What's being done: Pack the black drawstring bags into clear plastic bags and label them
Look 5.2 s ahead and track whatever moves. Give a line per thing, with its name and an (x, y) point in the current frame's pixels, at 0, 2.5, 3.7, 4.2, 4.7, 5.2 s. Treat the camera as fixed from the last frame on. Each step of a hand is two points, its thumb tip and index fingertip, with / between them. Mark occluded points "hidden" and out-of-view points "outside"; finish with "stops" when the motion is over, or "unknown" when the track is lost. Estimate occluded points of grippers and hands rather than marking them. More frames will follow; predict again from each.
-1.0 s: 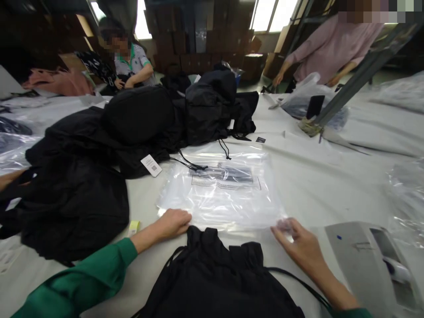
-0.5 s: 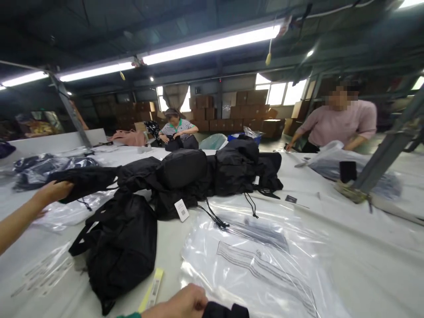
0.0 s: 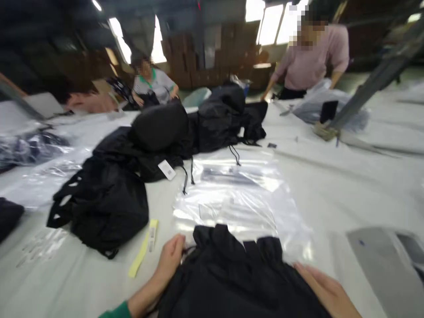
large black drawstring bag: (235, 281) outside outside outside (246, 317) (234, 266)
clear plastic bag: (238, 216) (239, 244) (235, 290) (237, 274) (246, 312) (234, 280)
left hand: (187, 235)/(184, 249) (174, 292)/(174, 293) (167, 291)/(165, 295) (157, 311)/(160, 299) unknown

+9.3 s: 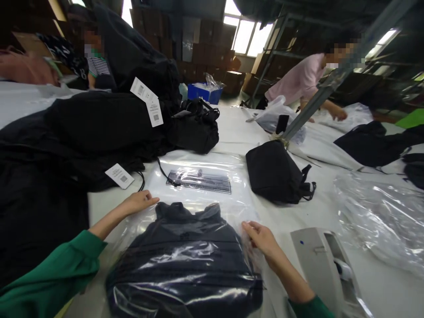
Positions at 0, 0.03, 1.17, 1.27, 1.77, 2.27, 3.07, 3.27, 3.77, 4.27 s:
large black drawstring bag: (185, 265) (186, 264) (190, 286) (194, 297) (191, 310) (191, 310) (191, 310) (191, 310) (193, 305) (186, 274)
clear plastic bag: (185, 261) (186, 262) outside outside outside outside outside outside outside outside
left hand: (160, 197)/(151, 201) (159, 199)/(149, 203) outside outside outside outside outside unknown
right hand: (245, 222)/(244, 227) (241, 222)/(241, 229) outside outside outside outside outside outside outside/(267, 272) outside

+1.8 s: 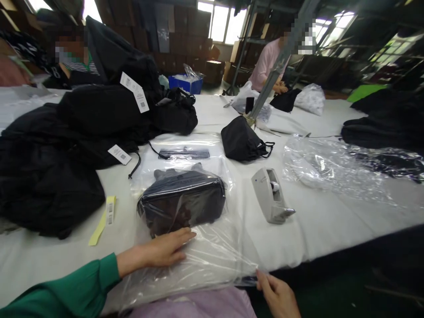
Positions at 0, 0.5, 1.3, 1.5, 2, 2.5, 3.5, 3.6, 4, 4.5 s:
clear plastic bag: (185, 230) (188, 229) (189, 226) (187, 228) (186, 229) (182, 226) (183, 217) (183, 217) (183, 203) (182, 207)
left hand: (181, 259)/(197, 238) (138, 274)/(161, 250) outside/(133, 309) outside/(121, 306) (150, 224)/(143, 201) (118, 280)/(131, 242) (174, 249)/(185, 230) (178, 251)/(189, 232) (134, 269)/(160, 240) (132, 275)/(151, 257)
right hand: (258, 271)/(261, 293) (276, 276)/(273, 280) (197, 243)/(187, 242) (198, 244)/(187, 243) (215, 204)/(224, 180) (232, 215)/(226, 203) (230, 248)/(220, 249) (231, 240)/(219, 242) (235, 207)/(227, 204) (236, 207)/(230, 206)

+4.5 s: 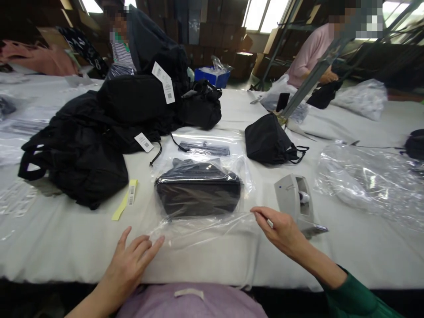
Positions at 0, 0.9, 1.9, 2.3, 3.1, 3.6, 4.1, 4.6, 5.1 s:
large black drawstring bag: (198, 189) (199, 193) (201, 189) (198, 192) (198, 195) (197, 197) (198, 199) (191, 196) (193, 197)
clear plastic bag: (199, 201) (202, 193) (202, 189) (199, 193) (201, 197) (201, 201) (201, 202) (195, 200) (198, 201)
left hand: (146, 254)/(165, 243) (152, 178)/(154, 189) unknown
right hand: (257, 213)/(250, 210) (251, 187)/(254, 187) (233, 194)/(237, 167) (229, 187)/(228, 180) (325, 198)/(316, 194) (291, 227)/(295, 204) (243, 189)/(245, 196) (330, 216)/(320, 227) (343, 243)/(342, 238)

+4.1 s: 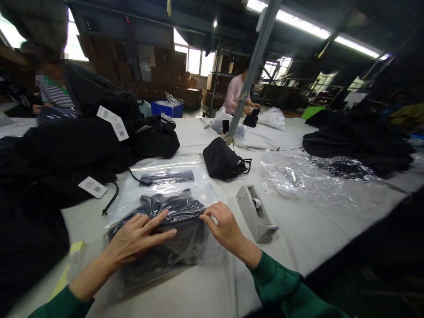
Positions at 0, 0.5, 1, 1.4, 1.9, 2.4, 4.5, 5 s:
large black drawstring bag: (161, 238) (155, 237) (158, 237) (159, 242) (156, 241) (152, 237) hidden hidden
strip of clear tape: hidden hidden (275, 237) (285, 251) (181, 267) (181, 216) hidden hidden
left hand: (150, 231)/(172, 230) (144, 231)/(169, 229) (144, 234)/(169, 230) (144, 229)/(172, 227) (148, 228)/(173, 224) (149, 228)/(171, 222) unknown
right hand: (200, 215)/(203, 220) (269, 214)/(268, 225) (282, 234)/(282, 229) (281, 246)/(281, 261) (182, 283)/(188, 290) (186, 216)/(192, 214) (277, 214)/(274, 224) (273, 224)/(272, 234)

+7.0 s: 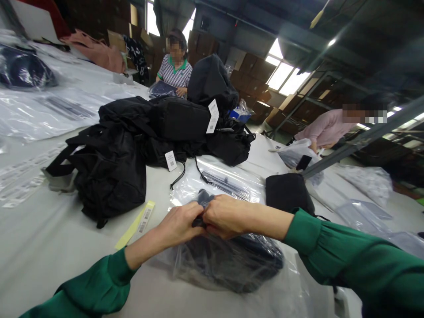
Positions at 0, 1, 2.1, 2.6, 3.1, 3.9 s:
large black drawstring bag: (225, 247) (223, 239) (227, 242) (267, 281) outside (232, 298)
clear plastic bag: (224, 250) (223, 241) (227, 245) (275, 286) outside (232, 294)
right hand: (209, 229)/(215, 226) (224, 212)/(217, 208) (248, 258)/(250, 230) (287, 313)/(259, 314) unknown

